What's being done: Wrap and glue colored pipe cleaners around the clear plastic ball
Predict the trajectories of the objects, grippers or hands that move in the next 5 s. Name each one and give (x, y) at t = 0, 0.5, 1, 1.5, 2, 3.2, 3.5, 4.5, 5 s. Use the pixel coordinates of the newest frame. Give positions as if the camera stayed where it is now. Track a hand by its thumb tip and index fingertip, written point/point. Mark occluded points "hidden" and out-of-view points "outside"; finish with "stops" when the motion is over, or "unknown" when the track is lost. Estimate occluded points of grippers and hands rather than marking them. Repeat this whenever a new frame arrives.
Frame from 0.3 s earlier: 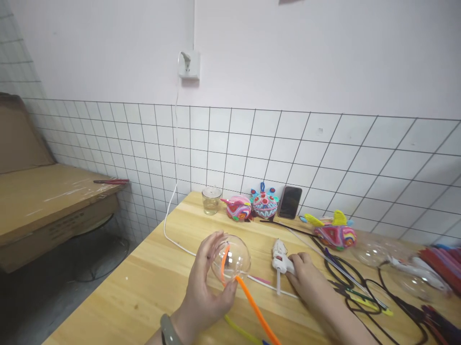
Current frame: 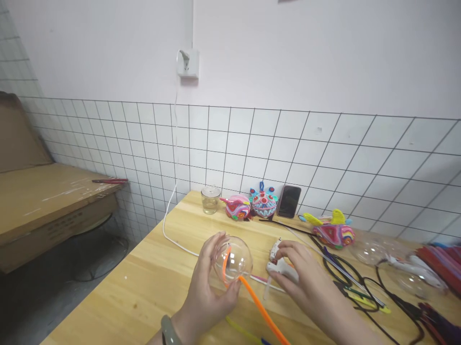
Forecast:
clear plastic ball: (234, 261) (237, 264) (243, 271) (246, 275) (246, 277) (247, 277) (248, 278) (248, 276) (253, 269)
orange pipe cleaner: (251, 294) (275, 294) (278, 278) (277, 274) (272, 271) (265, 275) (266, 271) (260, 272) (258, 271)
left hand: (234, 275)/(220, 236) (240, 279)/(228, 238) (243, 290)/(236, 243) (246, 297)/(240, 248) (246, 298)/(240, 250) (247, 294)/(235, 245) (246, 291)/(235, 244) (246, 283)/(239, 243) (224, 250)/(232, 237)
right hand: (277, 276)/(277, 267) (262, 289)/(260, 291) (266, 280)/(265, 284) (267, 275)/(267, 282) (267, 272)/(267, 279) (262, 268)/(267, 279) (264, 268)/(263, 271) (261, 261)/(259, 262) (267, 255)/(262, 260)

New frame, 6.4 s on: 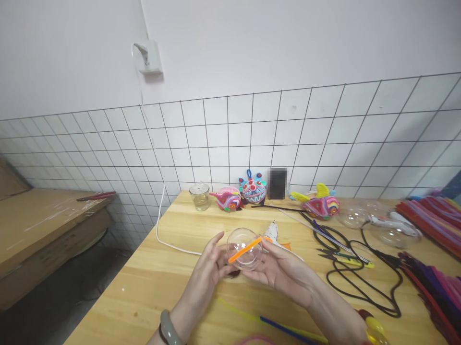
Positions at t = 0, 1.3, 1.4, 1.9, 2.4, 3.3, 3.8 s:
clear plastic ball: (244, 250) (235, 261) (234, 262) (234, 266) stops
orange pipe cleaner: (246, 249) (248, 256) (247, 258) stops
left hand: (220, 245)/(224, 235) (238, 273)/(224, 233) (238, 273)/(225, 233) (241, 275)/(235, 238) (243, 273)/(239, 240) (233, 262)/(237, 242) (243, 272)/(239, 245)
right hand: (255, 238)/(246, 243) (240, 258)/(236, 250) (239, 262)/(234, 251) (238, 266)/(230, 258) (239, 261)/(228, 255) stops

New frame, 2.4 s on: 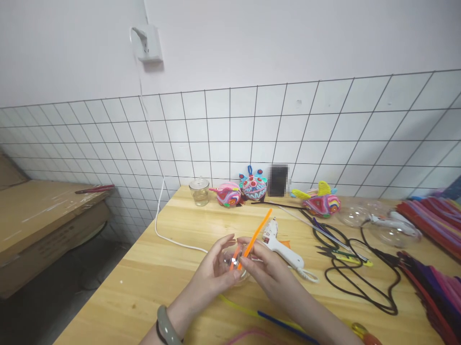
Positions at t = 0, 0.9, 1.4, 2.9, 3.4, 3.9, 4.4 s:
orange pipe cleaner: (246, 255) (245, 257) (246, 256) (245, 270) (250, 274) (248, 289) (248, 297)
left hand: (242, 269)/(238, 236) (232, 257)/(236, 237) (242, 268)/(238, 241) (234, 279)/(231, 239) (235, 284)/(236, 243) (234, 277)/(230, 238) (234, 279)/(231, 241)
right hand: (238, 257)/(227, 251) (240, 255)/(231, 247) (239, 257)/(231, 250) (280, 249)/(269, 238) (261, 273)/(249, 247) (258, 317)/(250, 333) (261, 305)/(255, 329)

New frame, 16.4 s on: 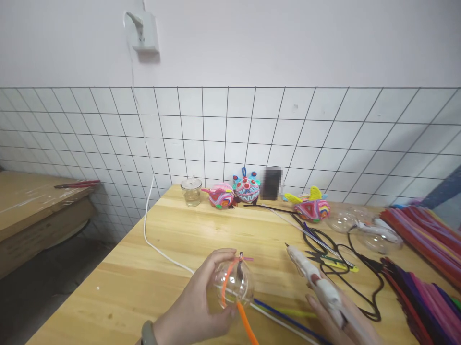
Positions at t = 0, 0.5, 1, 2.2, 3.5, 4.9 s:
clear plastic ball: (234, 284) (235, 282) (234, 283) (237, 289) (240, 291) (241, 285)
orange pipe cleaner: (243, 314) (240, 316) (247, 313) (252, 295) (252, 296) (249, 287)
left hand: (236, 310)/(238, 259) (242, 304)/(235, 257) (243, 309)/(237, 257) (246, 322)/(242, 263) (241, 322)/(243, 265) (242, 308)/(242, 264)

